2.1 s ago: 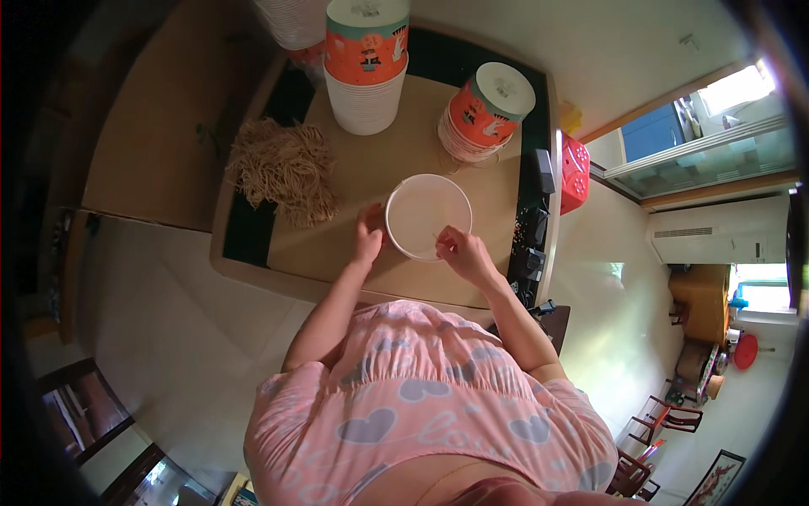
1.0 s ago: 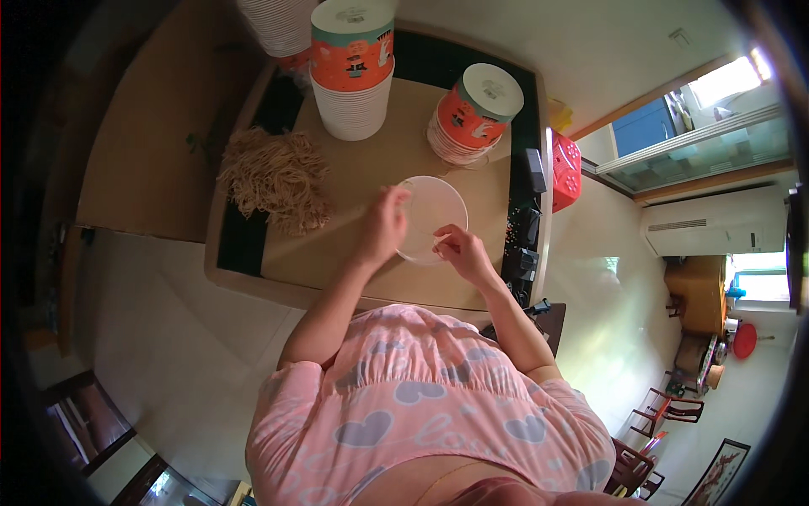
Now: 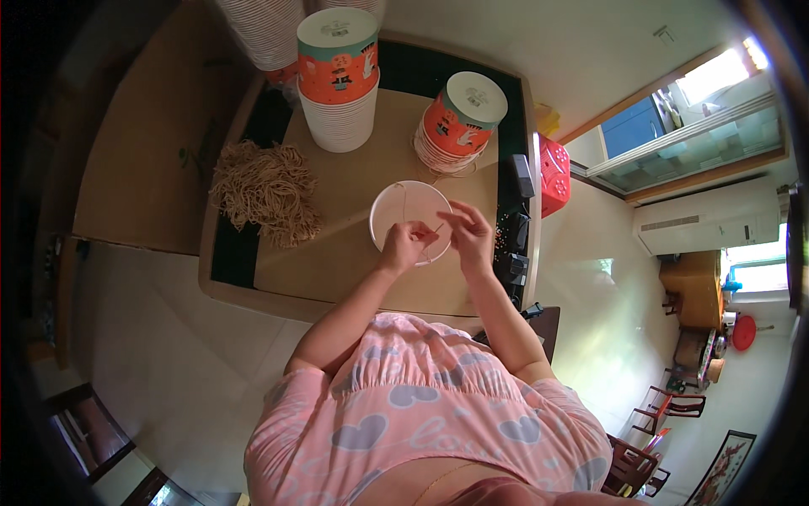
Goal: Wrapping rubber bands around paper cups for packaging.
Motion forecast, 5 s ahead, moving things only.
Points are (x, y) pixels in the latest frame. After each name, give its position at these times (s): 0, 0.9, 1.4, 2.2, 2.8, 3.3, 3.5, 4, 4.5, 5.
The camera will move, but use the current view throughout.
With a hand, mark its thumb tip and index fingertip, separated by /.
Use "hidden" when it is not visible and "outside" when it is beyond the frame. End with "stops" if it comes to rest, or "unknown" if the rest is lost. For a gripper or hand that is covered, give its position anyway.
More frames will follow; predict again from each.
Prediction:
tan string: (403, 205) (405, 206) (404, 206) (397, 213) (398, 218) (386, 225) stops
left hand: (436, 236)/(431, 234) (434, 234)/(430, 234) (419, 253)/(430, 254) (417, 253)/(422, 257) (427, 250)/(426, 255) (431, 244)/(430, 249) (430, 243)/(428, 250) (431, 247)/(433, 250) (427, 253)/(429, 252) (427, 253)/(429, 249)
right hand: (450, 218)/(449, 202) (444, 227)/(446, 227) (446, 235)/(446, 233) (435, 251)/(435, 251) (438, 258)/(437, 256) (438, 253)/(440, 248) (437, 254)/(438, 249) (439, 256)/(437, 247) (433, 259)/(433, 256) (434, 257)/(435, 256)

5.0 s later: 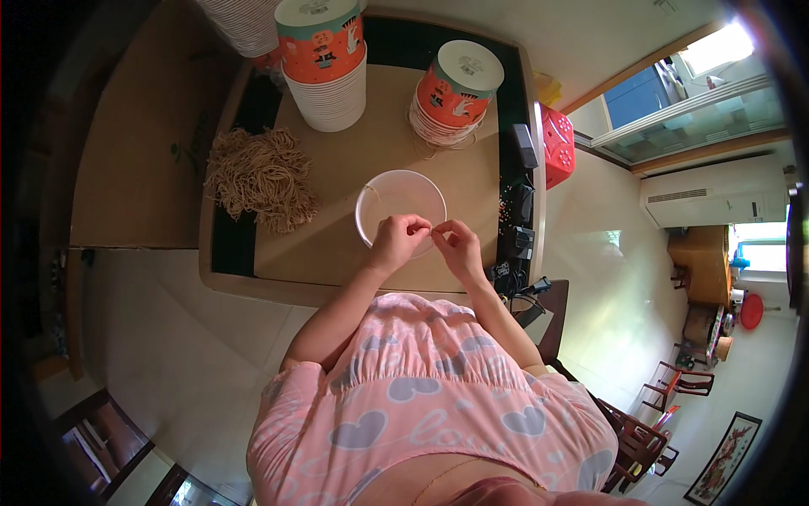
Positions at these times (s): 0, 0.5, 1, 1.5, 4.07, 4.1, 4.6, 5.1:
tan string: (379, 206) (416, 232) (418, 235) (413, 236) (407, 238) (407, 238) (407, 238) (425, 242)
left hand: (427, 229)/(428, 226) (412, 232)/(412, 229) (412, 235)/(411, 233) (408, 235)/(409, 235) (401, 237)/(401, 239) (401, 237)/(401, 238) (401, 237)/(400, 237) (417, 243)/(415, 244)
right hand: (434, 233)/(436, 232) (424, 240)/(427, 229) (423, 243)/(424, 237) (421, 244)/(422, 236) (415, 246)/(413, 242) (415, 246)/(413, 242) (417, 243)/(418, 238) (429, 247)/(432, 243)

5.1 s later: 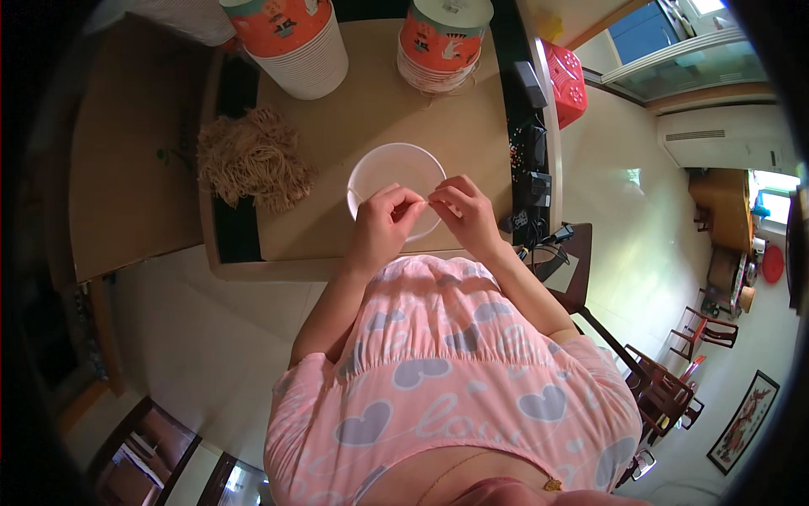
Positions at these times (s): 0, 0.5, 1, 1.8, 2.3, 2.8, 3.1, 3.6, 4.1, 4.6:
orange and teal paper cup: (397, 188) (406, 223) (408, 212) (415, 227) (411, 227) outside outside (450, 25) stops
tan string: (427, 201) (426, 203) (405, 186) hidden hidden hidden hidden hidden hidden hidden
left hand: (418, 204)/(417, 206) (404, 209)/(405, 212) (360, 195)/(359, 183) (376, 199)/(382, 201) (367, 194)/(372, 185) outside (468, 22)/outside (462, 56)/(478, 25) (432, 148)/(440, 119) (341, 160)/(335, 133)
right hand: (433, 206)/(436, 201) (448, 200)/(448, 191) (445, 186)/(445, 173) (443, 197)/(435, 196) (443, 199)/(426, 184) outside outside (508, 25)/(503, 14) outside (302, 493)/(264, 496)

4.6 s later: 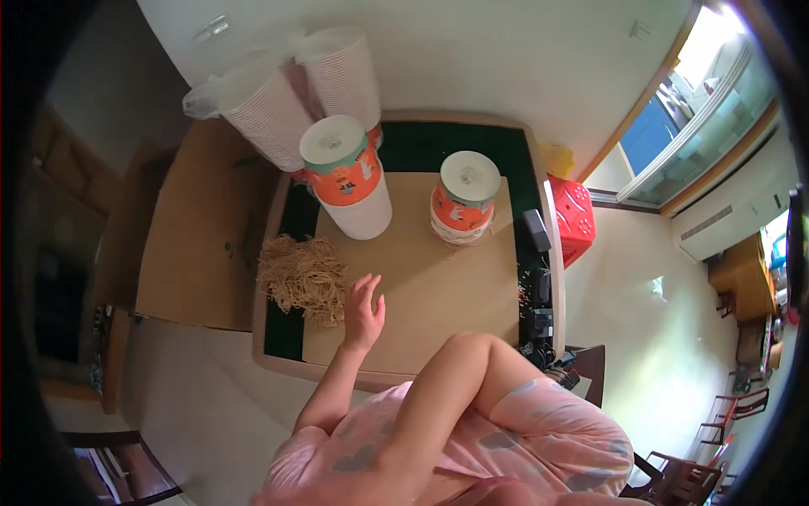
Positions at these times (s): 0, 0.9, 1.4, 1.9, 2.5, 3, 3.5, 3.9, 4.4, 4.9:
orange and teal paper cup: (340, 159) (335, 137) (313, 106) (289, 135) (430, 326) (402, 346) stops
orange and teal paper cup: hidden hidden hidden (328, 239) (431, 342) (355, 284) (373, 277) stops
orange and teal paper cup: hidden hidden hidden (347, 217) (435, 332) (458, 320) (488, 274) (475, 278) stops
left hand: (381, 299)/(378, 278) (308, 160)/(305, 149) (290, 148)/(273, 133) (312, 235)/(237, 181) (398, 324)/(399, 306) (323, 293)/(330, 294) (348, 291)/(354, 298) (329, 330)/(330, 330) (351, 359)/(350, 356) (306, 292)/(304, 288)
right hand: outside/(279, 505) (382, 191)/(376, 150) (364, 163)/(365, 115) (399, 185)/(407, 133) (459, 298)/(461, 289) (499, 296)/(496, 289) (525, 279)/(526, 275) (528, 283)/(531, 277) (456, 368)/(454, 365) (463, 353)/(461, 353)

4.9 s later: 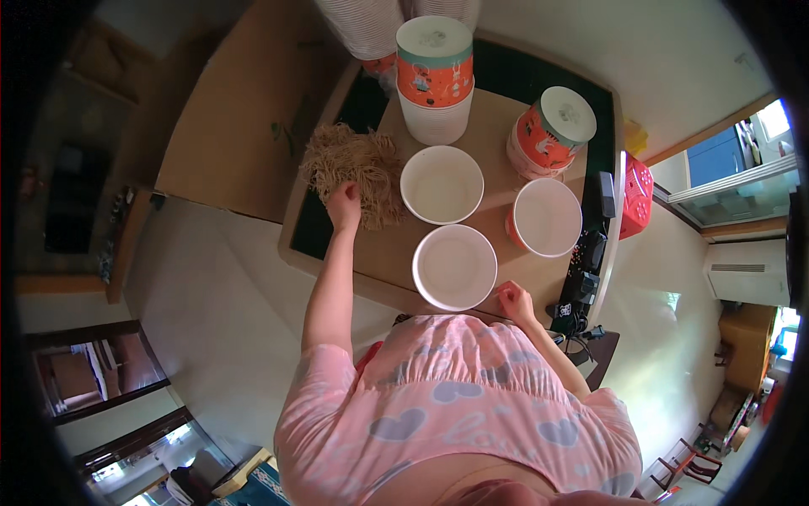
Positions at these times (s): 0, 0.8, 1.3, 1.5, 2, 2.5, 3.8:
orange and teal paper cup: (454, 267) (453, 266) (472, 257) stops
tan string: hidden (318, 108) (454, 263) (473, 297) (499, 289) stops
left hand: (355, 186)/(352, 182) (290, 72)/(298, 71) (466, 285)/(462, 283) (468, 308)/(466, 305) (483, 329)/(489, 315) (493, 296)/(493, 295) (492, 284)/(490, 297)
right hand: (502, 292)/(499, 292) (490, 267)/(495, 245) (474, 275)/(455, 280) (491, 281)/(479, 287) (517, 279)/(512, 274) (509, 301)/(509, 292) (502, 293)/(502, 290)

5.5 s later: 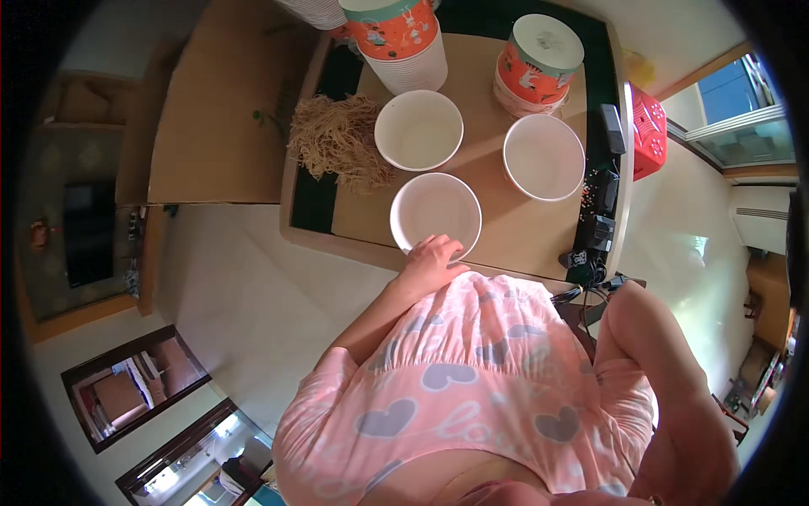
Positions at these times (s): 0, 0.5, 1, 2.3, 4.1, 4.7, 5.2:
orange and teal paper cup: (435, 218) (435, 218) (435, 218) (435, 218) (436, 218) (443, 219) (452, 216)
tan string: hidden hidden hidden (492, 239) (484, 228) (466, 219) (474, 215)
left hand: (464, 269)/(458, 252) (469, 262)/(465, 246) (464, 234)/(464, 231) (484, 245)/(490, 234) (473, 231)/(475, 225) (471, 222)/(470, 227) (477, 223)/(476, 219)

